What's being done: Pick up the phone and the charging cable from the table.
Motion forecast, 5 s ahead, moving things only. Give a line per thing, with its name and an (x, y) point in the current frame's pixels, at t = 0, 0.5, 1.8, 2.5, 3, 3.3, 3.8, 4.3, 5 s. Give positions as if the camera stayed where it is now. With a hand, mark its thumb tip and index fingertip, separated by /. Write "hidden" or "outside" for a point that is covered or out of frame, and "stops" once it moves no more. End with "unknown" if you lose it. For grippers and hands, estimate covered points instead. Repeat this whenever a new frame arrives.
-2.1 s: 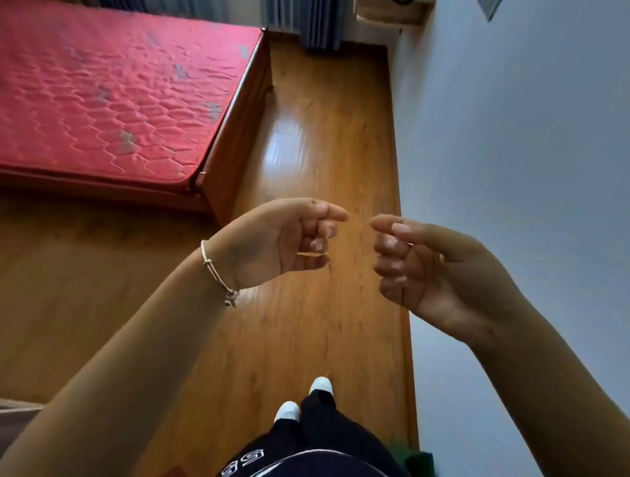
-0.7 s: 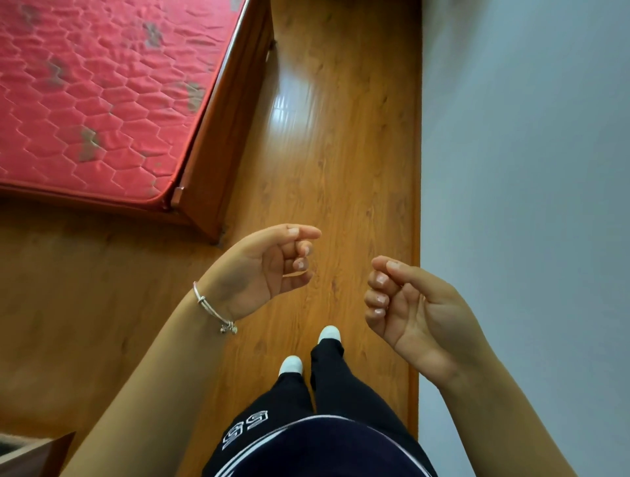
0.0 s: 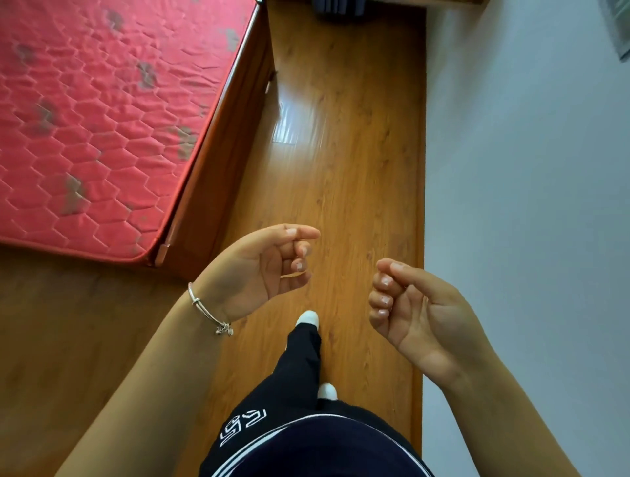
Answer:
left hand: (297, 234)/(321, 235) (306, 117)/(326, 121) outside outside outside outside outside outside outside
right hand: (391, 268)/(380, 268) (380, 130)/(372, 125) outside outside outside outside outside outside outside

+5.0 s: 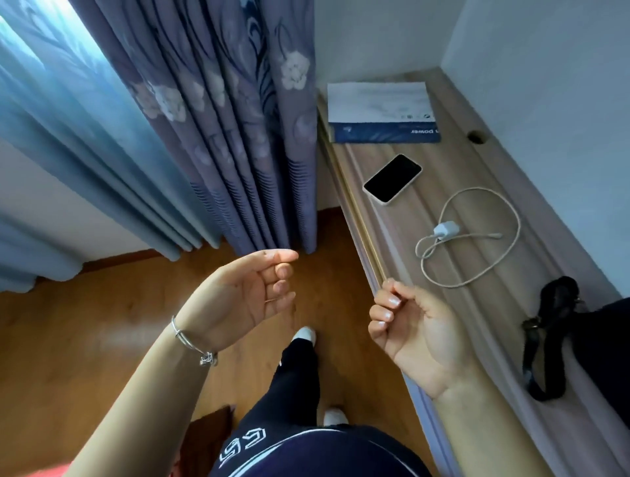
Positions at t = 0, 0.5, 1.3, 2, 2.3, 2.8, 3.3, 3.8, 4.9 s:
smartphone in a pale case: (393, 179) (393, 179) (393, 179) (393, 179) (393, 179) (393, 179) (393, 179) (397, 180) (409, 171)
left hand: (277, 258)/(300, 255) (304, 143)/(320, 145) (410, 120)/(422, 127) (398, 157)/(404, 157) (384, 169)/(388, 165) (381, 166)/(383, 172) (385, 171)/(397, 168) (387, 171)/(399, 167) (397, 163)/(410, 157)
right hand: (391, 286)/(395, 293) (405, 198)/(405, 203) (471, 178)/(475, 181) (470, 218)/(471, 214) (462, 231)/(462, 226) (460, 238)/(458, 239) (469, 244)/(473, 252) (457, 241)/(485, 274) (447, 251)/(461, 256)

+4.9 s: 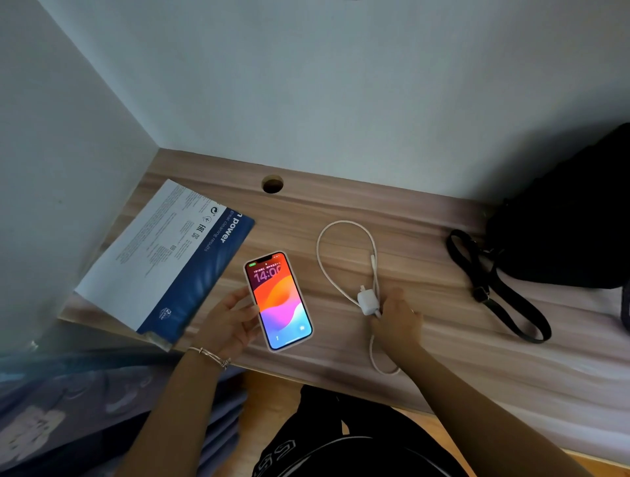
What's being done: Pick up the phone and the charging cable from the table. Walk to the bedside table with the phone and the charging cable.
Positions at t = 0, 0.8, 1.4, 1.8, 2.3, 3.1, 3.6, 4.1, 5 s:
smartphone in a pale case: (279, 301) (280, 295) (292, 277) (372, 282) (559, 433) outside outside outside outside
white charging cable with plug: (368, 299) (378, 283) (404, 272) (506, 319) outside hidden hidden hidden hidden
left hand: (261, 309)/(264, 290) (261, 305)/(263, 284) (269, 279)/(280, 256) (347, 281)/(362, 260) (533, 421)/(565, 399) outside outside outside outside
right hand: (377, 310)/(389, 301) (370, 300)/(372, 293) (389, 277)/(380, 272) (471, 314)/(458, 302) outside outside outside outside outside

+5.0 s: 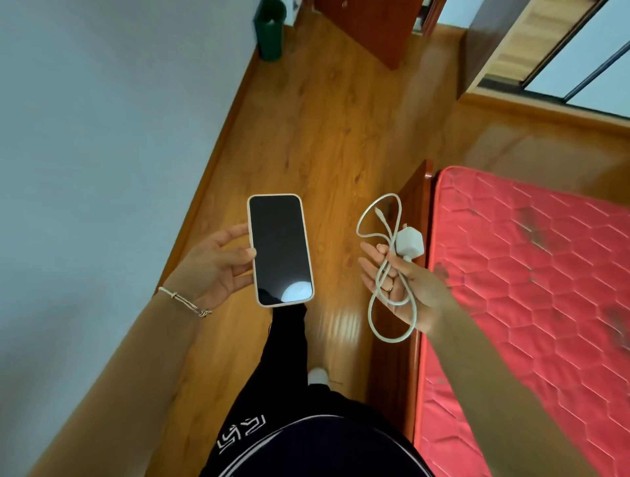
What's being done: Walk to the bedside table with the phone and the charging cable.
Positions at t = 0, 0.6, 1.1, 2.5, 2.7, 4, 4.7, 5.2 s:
smartphone in a pale case: (281, 250) (275, 93) (349, 29) outside outside outside outside outside
white charging cable with plug: (395, 255) (372, 104) (433, 44) outside outside outside outside outside
left hand: (257, 251)/(262, 226) (256, 82)/(264, 74) (335, 18)/(341, 13) outside outside outside outside outside
right hand: (381, 254)/(369, 256) (363, 109)/(355, 97) (424, 45)/(419, 38) outside outside outside outside outside

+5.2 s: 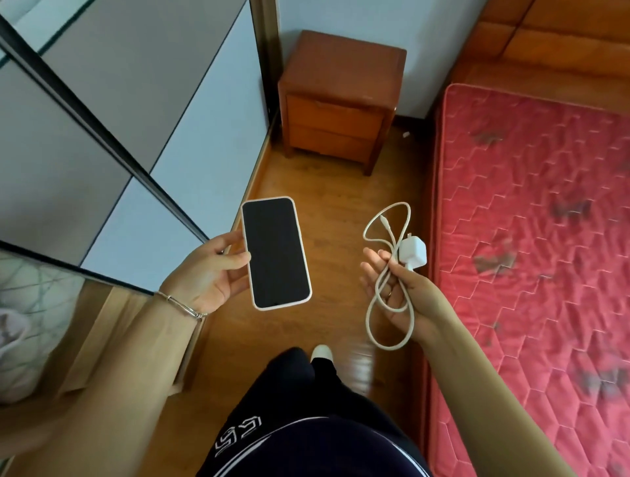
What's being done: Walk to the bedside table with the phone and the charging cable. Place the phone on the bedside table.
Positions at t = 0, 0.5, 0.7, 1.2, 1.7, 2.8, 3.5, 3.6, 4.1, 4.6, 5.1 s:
smartphone in a pale case: (277, 253) (275, 157) (266, 112) (269, 68) (294, 36) outside (330, 37) (330, 46) (330, 63) stops
white charging cable with plug: (397, 261) (382, 179) (366, 137) (360, 87) (380, 50) outside (381, 17) (380, 24) (377, 40) (375, 45) (374, 48)
left hand: (251, 255)/(258, 231) (253, 158)/(259, 141) (246, 113)/(252, 98) (252, 70)/(259, 59) (278, 37)/(282, 31) outside (322, 40)/(323, 35) (322, 50)/(324, 45) (322, 66)/(324, 62) (321, 69)/(323, 65) (319, 71)/(322, 63)
right hand: (383, 261)/(377, 255) (371, 179)/(366, 172) (357, 138)/(351, 132) (353, 91)/(347, 83) (372, 51)/(367, 46) outside (376, 22)/(372, 18) (376, 29)/(372, 24) (374, 44)/(371, 41) (371, 50)/(367, 47) (369, 53)/(366, 51)

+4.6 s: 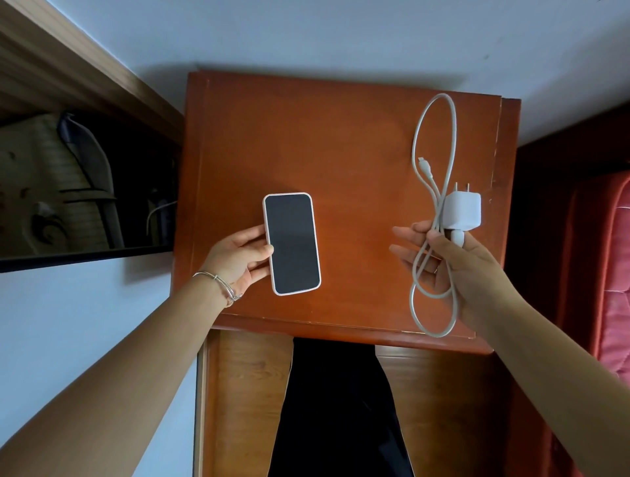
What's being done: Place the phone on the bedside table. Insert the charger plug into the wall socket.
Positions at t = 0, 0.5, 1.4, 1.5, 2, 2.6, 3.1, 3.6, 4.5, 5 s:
white charging cable with plug: (443, 218) (438, 227) (447, 249) (470, 249) hidden hidden hidden hidden hidden outside
left hand: (271, 254)/(276, 225) (269, 251)/(272, 229) (253, 236)/(252, 226) (252, 226)/(250, 212) unknown
right hand: (427, 231)/(415, 229) (422, 240)/(412, 240) (434, 254)/(416, 254) (455, 253)/(430, 252) unknown

